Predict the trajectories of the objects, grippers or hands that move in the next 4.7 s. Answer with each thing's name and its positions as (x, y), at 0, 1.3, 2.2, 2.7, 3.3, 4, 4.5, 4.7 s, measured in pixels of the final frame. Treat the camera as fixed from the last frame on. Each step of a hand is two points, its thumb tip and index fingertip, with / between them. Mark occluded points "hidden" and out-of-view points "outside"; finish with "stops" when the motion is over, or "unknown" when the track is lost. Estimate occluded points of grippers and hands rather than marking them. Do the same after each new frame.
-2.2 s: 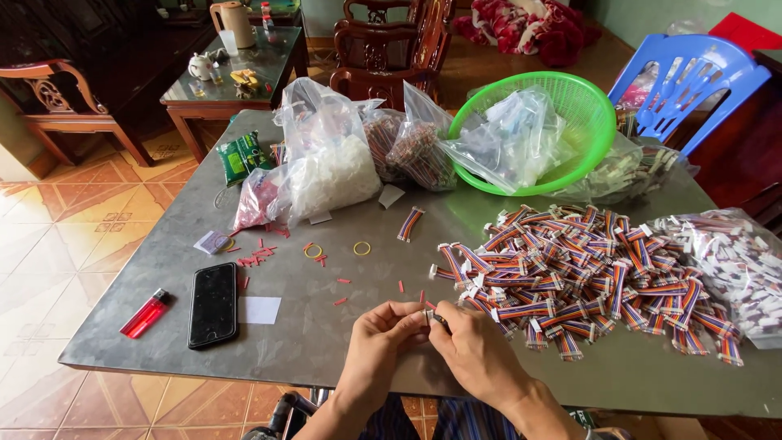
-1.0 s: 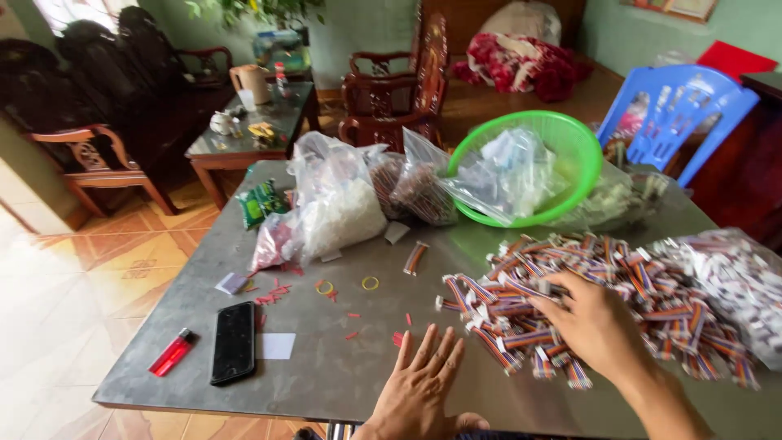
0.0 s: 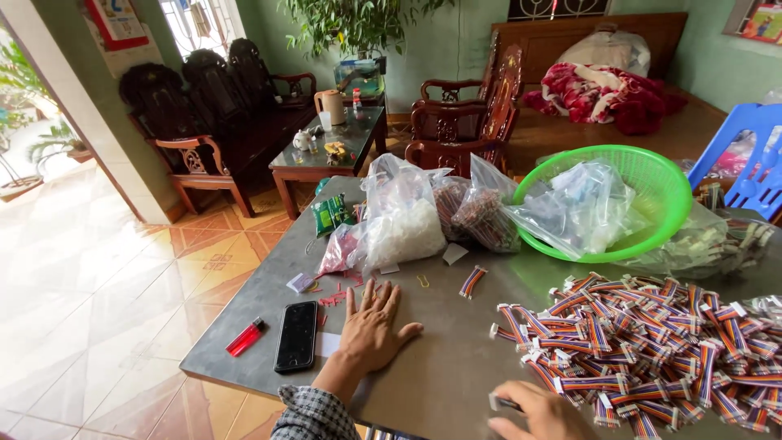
black cable with white connectors: (505, 402) (444, 380) (442, 378) (442, 375) (449, 369) (467, 371) (481, 371) (481, 371)
striped ribbon cable: (472, 281) (472, 281) (472, 281) (472, 281) (472, 281) (440, 319) (449, 297) (471, 323)
clear bag of white connectors: (401, 220) (406, 218) (407, 232) stops
small red tube pieces: (335, 297) (371, 305) stops
left hand: (425, 324)/(400, 286) (388, 174)/(384, 162) (414, 222)/(394, 211) (412, 221)/(401, 218) (461, 227)/(464, 226) (430, 341)/(433, 340) (412, 323)/(413, 314) (462, 345)/(466, 342)
right hand: (496, 422)/(500, 400) (443, 381)/(449, 375) (437, 381)/(446, 374) (437, 379)/(447, 371) (440, 373)/(455, 370) (465, 332)/(456, 317) (459, 304)/(458, 306) (474, 324)/(468, 326)

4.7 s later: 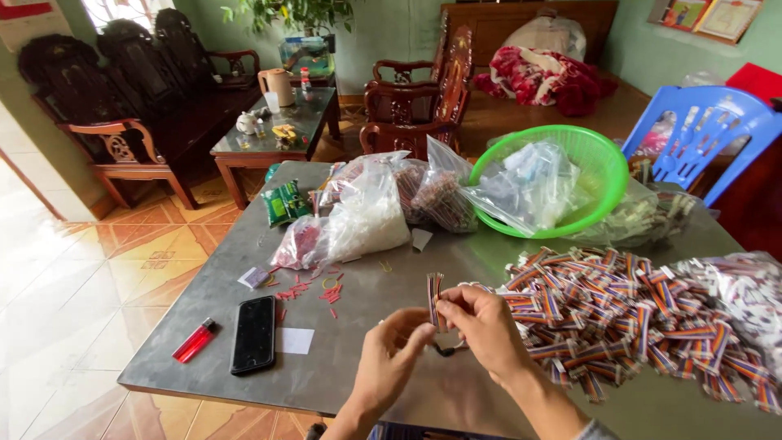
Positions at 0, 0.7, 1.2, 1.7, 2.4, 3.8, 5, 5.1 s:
striped ribbon cable: (435, 302) (470, 404) (473, 438) (475, 415) (493, 378) (479, 380) stops
small white connector: (385, 324) (385, 324) (385, 324) (385, 324) (385, 324) (466, 371) (471, 380) (470, 379)
left hand: (429, 326)/(432, 321) (484, 424)/(479, 436) (485, 392)/(482, 398) (487, 399)/(478, 405) (418, 346)/(423, 327) (466, 367)/(472, 363) (467, 381)/(473, 372) (467, 381)/(473, 373)
right hand: (439, 303)/(434, 306) (470, 388)/(470, 397) (471, 404)/(482, 421) (475, 408)/(493, 427) (490, 378)/(496, 396) (485, 380)/(489, 395) stops

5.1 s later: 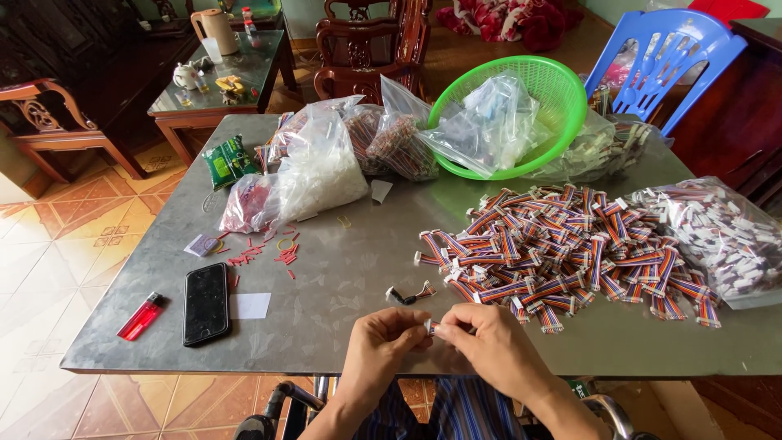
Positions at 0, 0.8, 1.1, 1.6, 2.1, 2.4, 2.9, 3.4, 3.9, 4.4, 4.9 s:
striped ribbon cable: (442, 330) (440, 329) (440, 329) (432, 332) (429, 336) (426, 332) (426, 327) (398, 320) (310, 273) (282, 225) (383, 261)
left hand: (425, 329)/(430, 321) (423, 328)/(429, 323) (422, 327)/(427, 321) (420, 317)/(426, 328) (425, 320)/(426, 335) (418, 311)/(420, 332) (420, 315)/(417, 335) (385, 303)/(383, 323) (296, 271)/(303, 278) (276, 258)/(279, 250) (359, 281)/(360, 269)
right hand: (437, 330)/(447, 345) (435, 333)/(443, 349) (433, 334)/(436, 348) (429, 335)/(435, 347) (431, 327)/(436, 341) (427, 328)/(430, 340) (423, 331)/(430, 346) (404, 314)/(409, 333) (294, 258)/(296, 263) (300, 268)/(302, 267) (400, 274)/(393, 276)

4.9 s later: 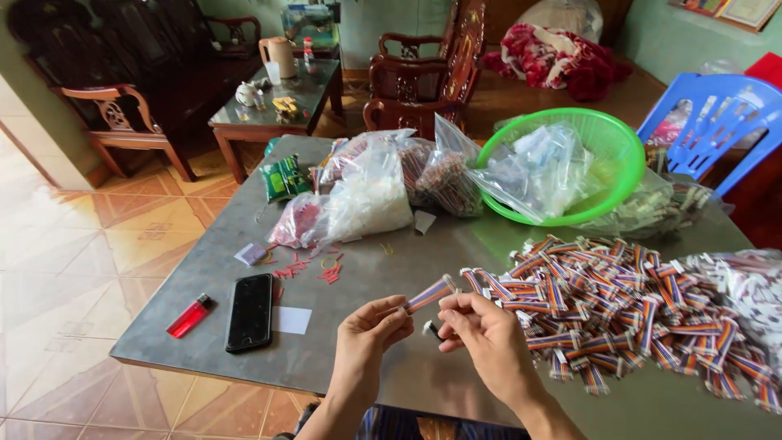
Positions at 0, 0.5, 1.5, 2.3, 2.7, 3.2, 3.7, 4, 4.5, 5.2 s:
black cable with white connectors: (435, 331) hidden hidden (434, 315) (450, 334) (451, 326) (455, 327) (428, 277) (304, 278) (304, 278)
striped ribbon cable: (429, 295) (446, 330) (435, 331) (411, 290) (434, 333) (431, 330) (428, 327) (426, 325) (444, 313) (470, 296)
left hand: (403, 312)/(404, 299) (430, 332)/(431, 324) (432, 340)/(440, 333) (382, 306)/(383, 297) (426, 331)/(427, 323) (425, 335)/(426, 331) (430, 337)/(430, 334) (405, 318)/(411, 315) (393, 313)/(395, 314) (448, 287)/(462, 299)
right hand: (447, 311)/(439, 311) (458, 332)/(448, 325) (437, 346)/(433, 327) (439, 315)/(443, 322) (444, 334)/(456, 344) (434, 333)/(445, 348) (437, 335)/(448, 347) (432, 279)/(418, 270) (347, 267)/(343, 260) (523, 319)/(522, 262)

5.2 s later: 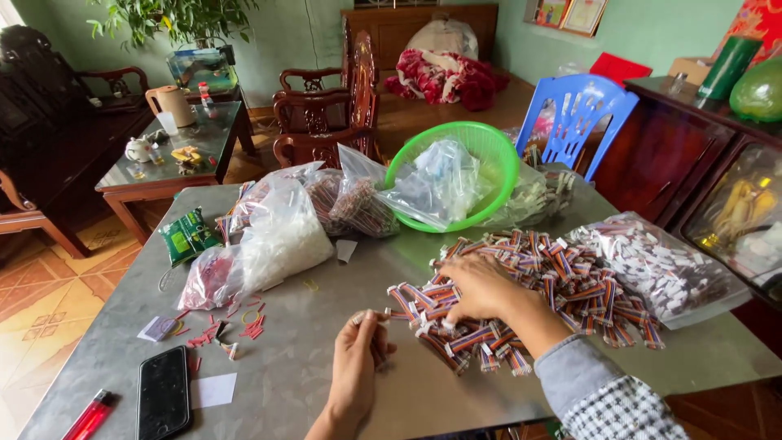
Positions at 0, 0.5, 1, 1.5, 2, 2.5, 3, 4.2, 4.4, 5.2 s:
bunch of striped ribbon cables: hidden (432, 254) (386, 272) (328, 315) (328, 313) (324, 311) (318, 306) (328, 309) (336, 307) (317, 303)
left hand: (371, 310)/(387, 319) (382, 310)/(388, 312) (383, 300)/(389, 317) (331, 298)/(351, 312) (326, 297)/(340, 308) (333, 293)/(340, 308) (325, 291)/(342, 297) (349, 292)/(346, 297) (354, 293)/(362, 288) (327, 284)/(325, 311)
right hand: (448, 322)/(438, 269) (446, 257)/(444, 250) (402, 284)/(407, 280) (383, 306)/(358, 295) (395, 317)/(397, 278) (386, 279)/(391, 277) (335, 312)/(324, 301) (453, 263)/(453, 259) (427, 255)/(424, 247) (337, 315)/(331, 272)

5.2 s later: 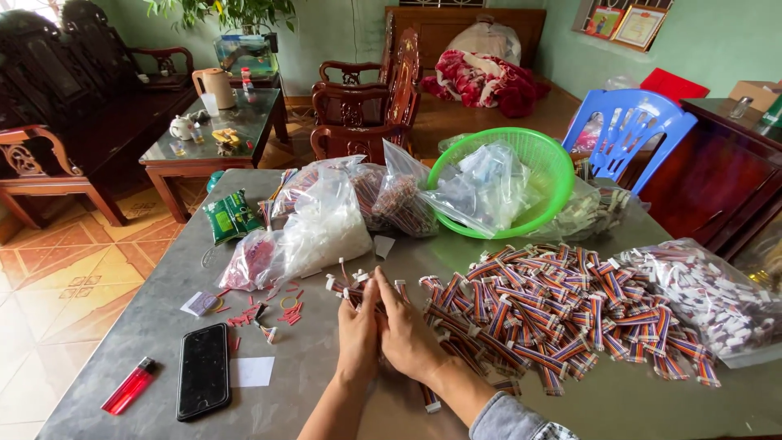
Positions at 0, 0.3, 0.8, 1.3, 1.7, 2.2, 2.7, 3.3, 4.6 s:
bunch of striped ribbon cables: (362, 298) (336, 290) (354, 288) (361, 306) (376, 309) (376, 308) (370, 302) (358, 303) (370, 294)
left hand: (373, 280)/(368, 306) (352, 278)/(360, 294) (368, 284)/(363, 288) (381, 291)/(386, 296) (398, 297)/(401, 306) (400, 289)/(404, 302) (376, 277)/(393, 280) (368, 277)/(378, 282) (383, 304)/(378, 294)
right hand: (380, 312)/(377, 268) (377, 301)/(371, 269) (376, 289)/(386, 271) (436, 293)/(448, 301) (411, 298)/(440, 286) (408, 299)/(418, 301) (387, 286)/(394, 285) (369, 304)/(364, 289) (360, 295)/(363, 258)

